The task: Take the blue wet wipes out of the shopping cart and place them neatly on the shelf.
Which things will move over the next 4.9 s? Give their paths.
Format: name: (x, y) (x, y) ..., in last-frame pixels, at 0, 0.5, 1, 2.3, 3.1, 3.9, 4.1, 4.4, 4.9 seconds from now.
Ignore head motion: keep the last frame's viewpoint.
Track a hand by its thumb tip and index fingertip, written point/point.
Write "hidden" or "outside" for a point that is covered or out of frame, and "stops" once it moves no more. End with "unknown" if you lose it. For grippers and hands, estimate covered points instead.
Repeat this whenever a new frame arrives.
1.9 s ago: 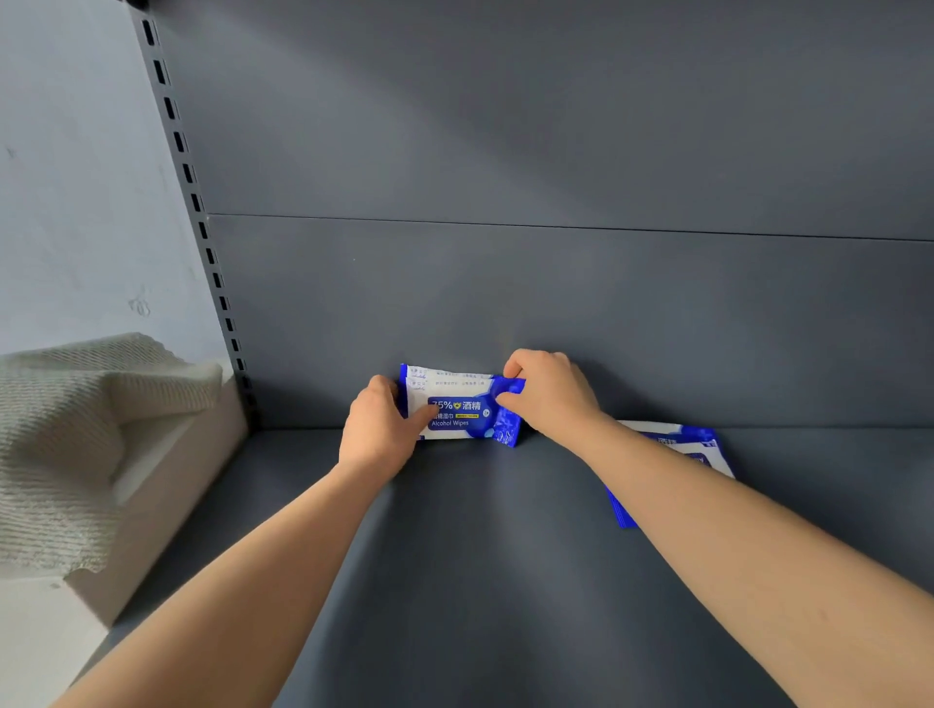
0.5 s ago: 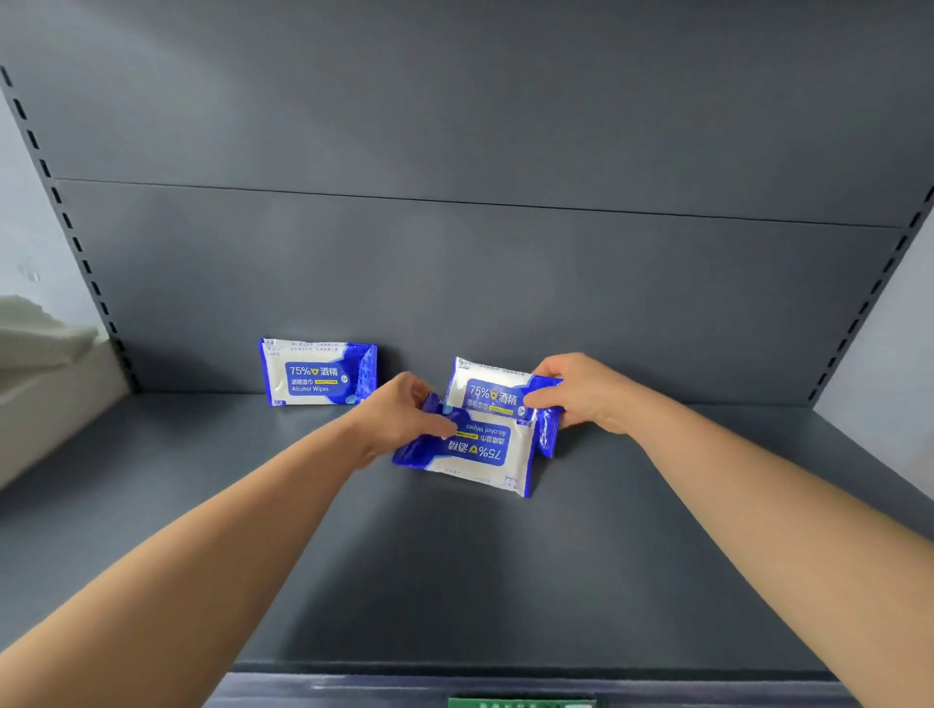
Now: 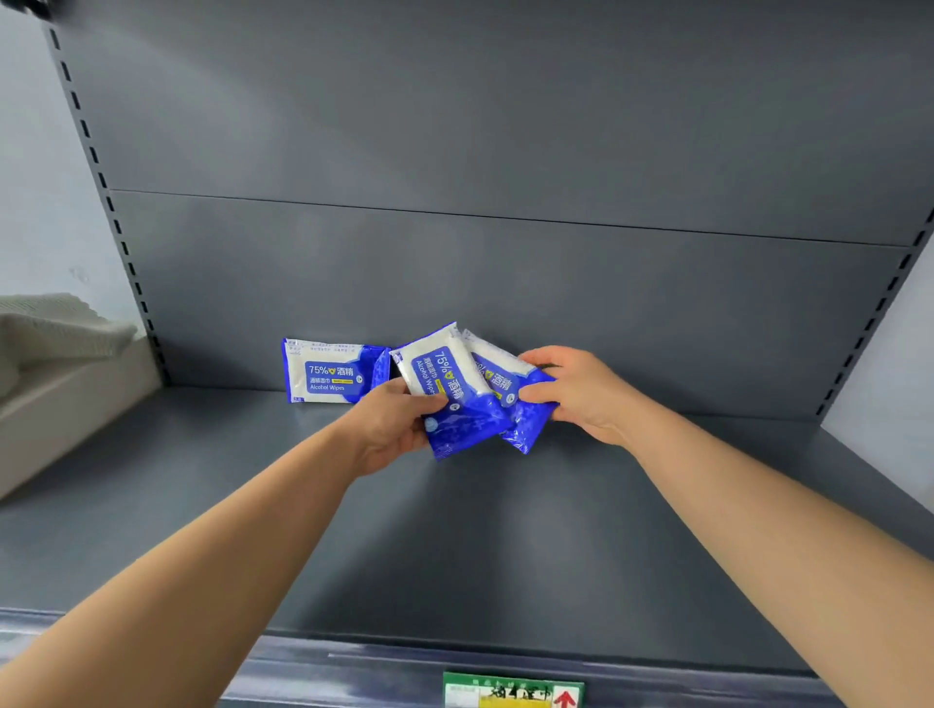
blue wet wipes pack: (448, 388) (375, 386) (335, 386) hidden hidden hidden hidden hidden hidden
blue wet wipes pack: (506, 387) (411, 364) (330, 355) hidden hidden hidden hidden hidden hidden
left hand: (448, 403)/(456, 396) (382, 400)/(351, 366) (314, 396)/(283, 388) outside/(870, 557) outside outside outside outside outside
right hand: (524, 398)/(514, 371) (418, 391)/(416, 359) (360, 382)/(373, 353) outside outside outside outside outside outside

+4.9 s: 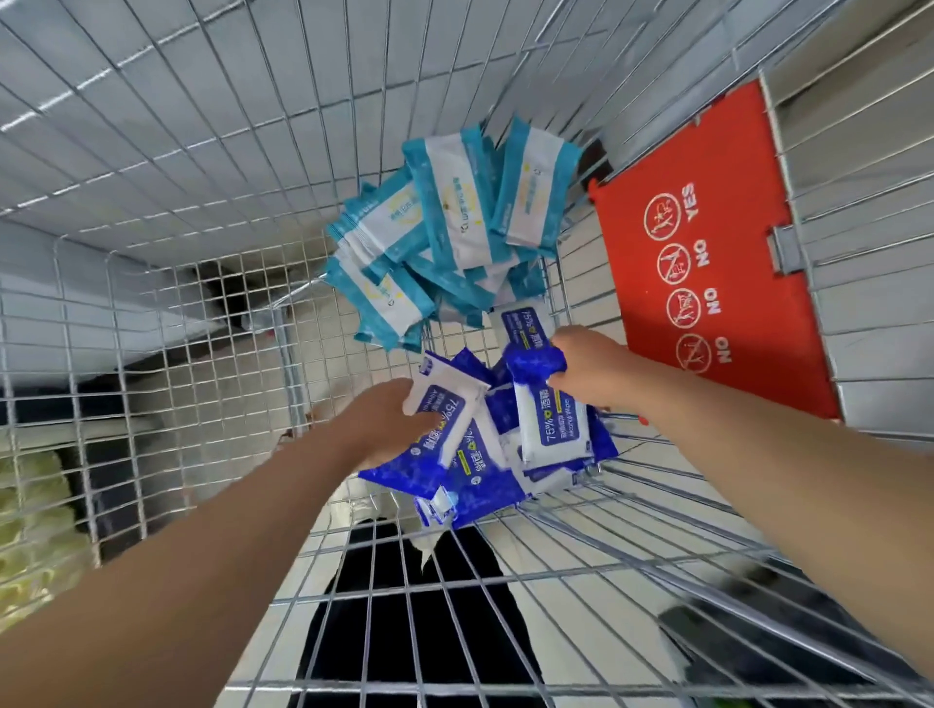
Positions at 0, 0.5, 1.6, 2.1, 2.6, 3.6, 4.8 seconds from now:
bunch of blue wet wipes packs: (426, 431) (407, 416) hidden hidden hidden hidden hidden
bunch of blue wet wipes packs: (549, 404) (528, 376) hidden hidden hidden hidden hidden
left hand: (438, 413)/(437, 401) (420, 408)/(411, 380) unknown
right hand: (550, 374)/(553, 365) (519, 340)/(521, 325) unknown

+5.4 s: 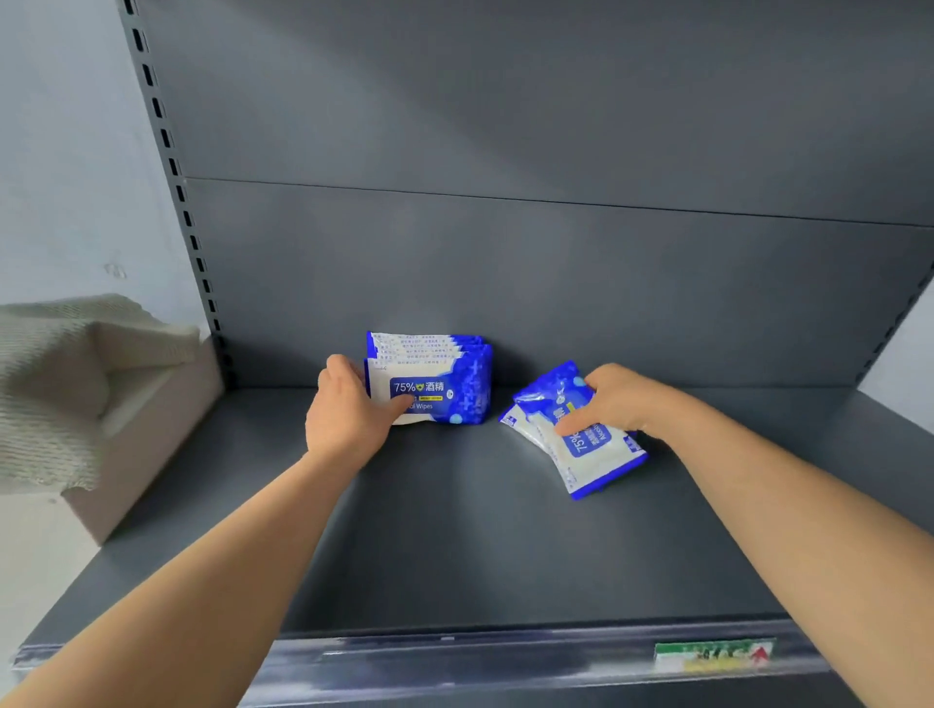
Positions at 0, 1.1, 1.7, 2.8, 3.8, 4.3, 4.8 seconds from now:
bunch of blue wet wipes packs: (428, 388) (417, 362) (417, 362) hidden hidden hidden hidden
bunch of blue wet wipes packs: (578, 431) (495, 366) (441, 406) (449, 467) stops
left hand: (408, 395)/(360, 381) (387, 402)/(372, 390) (418, 420)/(385, 379) (500, 396)/(491, 367) outside outside outside
right hand: (558, 436)/(577, 418) (509, 371)/(520, 346) (482, 417)/(497, 397) (585, 410)/(585, 393) outside outside outside

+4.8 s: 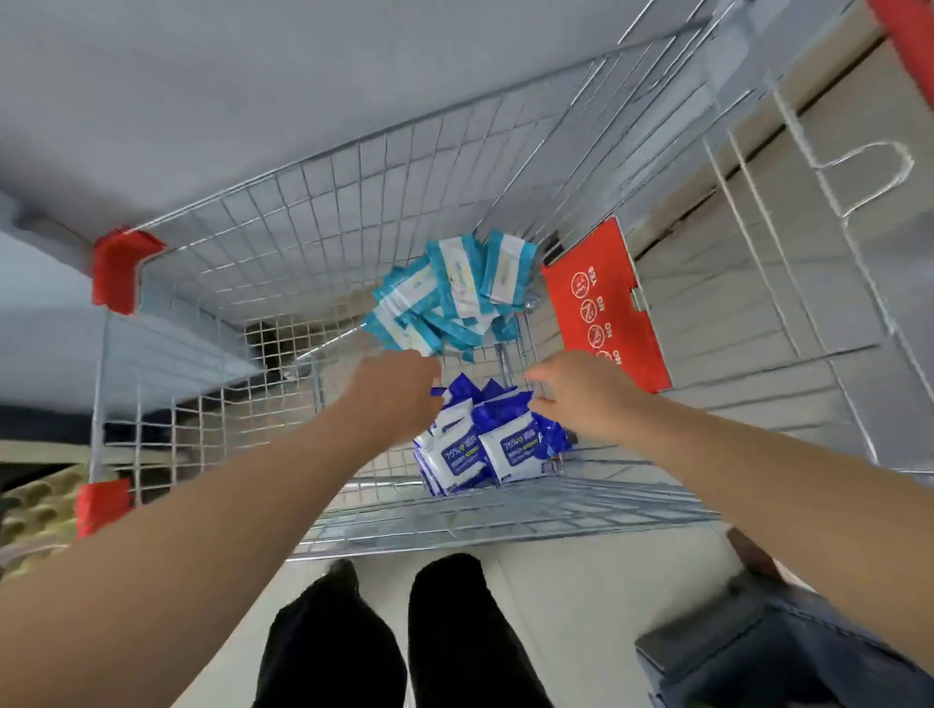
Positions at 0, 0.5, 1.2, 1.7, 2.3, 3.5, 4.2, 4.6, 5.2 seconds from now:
bunch of blue wet wipes packs: (455, 450) (458, 457) (454, 457) (415, 427) (397, 392) hidden hidden hidden hidden
blue wet wipes pack: (518, 442) (515, 450) (513, 413) (504, 426) (509, 377) hidden hidden hidden hidden
blue wet wipes pack: hidden hidden (518, 453) (507, 460) (508, 424) hidden hidden hidden hidden
left hand: (441, 386)/(434, 373) (462, 436)/(456, 419) (446, 456)/(441, 436) (409, 430)/(410, 423) (397, 391)/(392, 382) unknown
right hand: (531, 395)/(528, 379) (525, 439)/(514, 422) (522, 408)/(522, 406) (511, 428)/(512, 420) (516, 375)/(521, 372) unknown

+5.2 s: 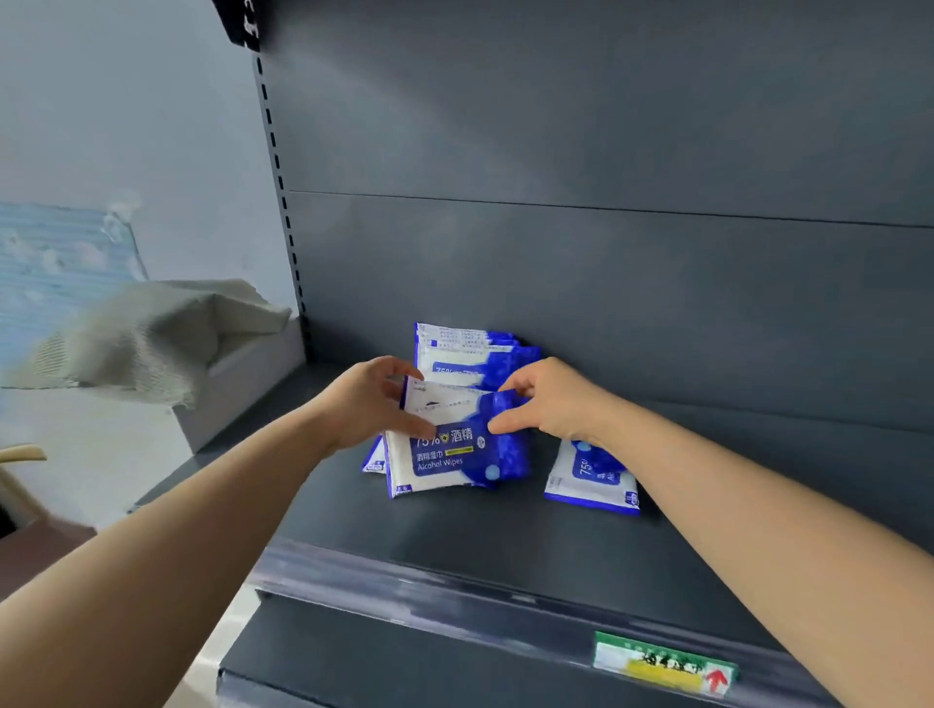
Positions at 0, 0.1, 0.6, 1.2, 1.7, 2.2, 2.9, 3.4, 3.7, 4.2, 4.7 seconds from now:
bunch of blue wet wipes packs: (455, 438) (451, 440) (438, 449) (455, 402) (460, 404) (450, 405) (460, 363) (460, 363) (460, 363) (441, 373) (441, 369)
blue wet wipes pack: (630, 419) (619, 419) (566, 420) (566, 420) (575, 411) (520, 345) (456, 407) (443, 405) (440, 385) stops
blue wet wipes pack: (595, 470) (595, 470) (595, 470) (595, 470) (595, 470) (595, 470) (595, 470) (534, 443) (450, 423) (442, 432) (439, 422)
left hand: (433, 440)/(421, 391) (434, 433)/(414, 409) (419, 440)/(393, 414) (438, 396)/(416, 357) (431, 396)/(449, 398) (410, 385)/(435, 375) (436, 404)/(420, 398) (424, 406)/(400, 401) (428, 404)/(407, 405) (424, 441)/(417, 337) (427, 435)/(414, 357)
right hand: (486, 429)/(494, 395) (485, 437)/(499, 418) (472, 440)/(478, 399) (525, 381)/(534, 364) (599, 405)/(613, 393) (566, 336)/(544, 318) (517, 397)/(528, 360) (550, 434)/(558, 422) (468, 422)/(493, 407) (452, 424)/(467, 361) (461, 426)/(508, 346)

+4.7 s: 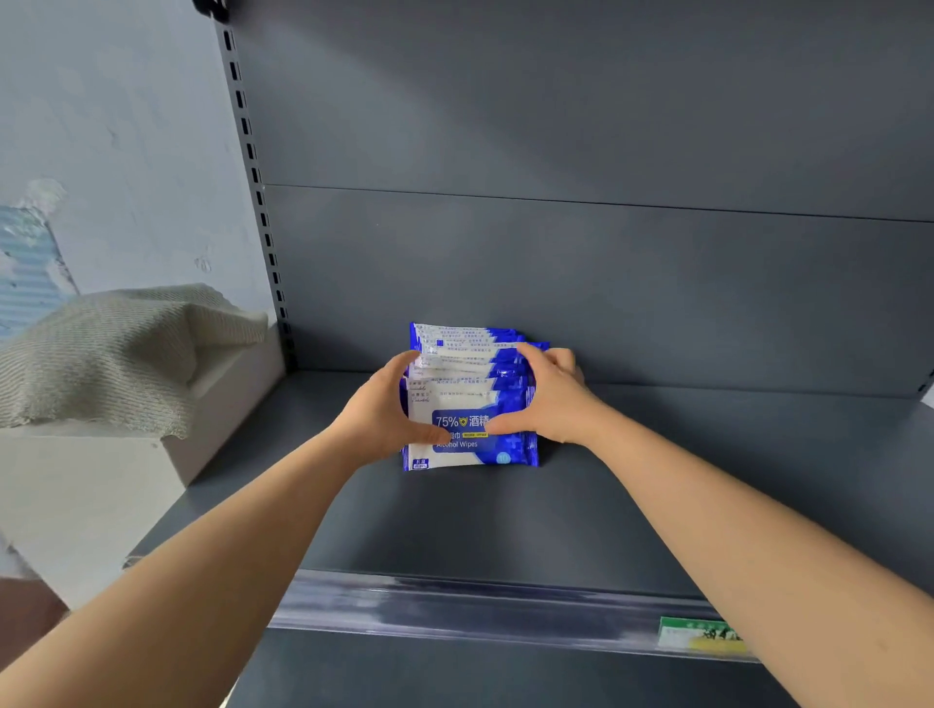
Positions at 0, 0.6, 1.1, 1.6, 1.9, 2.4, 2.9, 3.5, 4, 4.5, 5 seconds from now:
bunch of blue wet wipes packs: (467, 372) (465, 395) (473, 411) hidden hidden hidden hidden hidden hidden hidden hidden
blue wet wipes pack: (467, 388) (466, 420) (469, 440) hidden hidden hidden hidden hidden hidden hidden hidden
blue wet wipes pack: (470, 428) (468, 457) (462, 487) hidden hidden hidden hidden hidden hidden hidden hidden
left hand: (452, 441)/(424, 360) (454, 435)/(421, 370) (687, 450)/(669, 416) outside outside outside outside outside outside outside outside
right hand: (485, 428)/(517, 343) (485, 437)/(516, 378) (741, 453)/(739, 423) outside outside outside outside outside outside outside outside

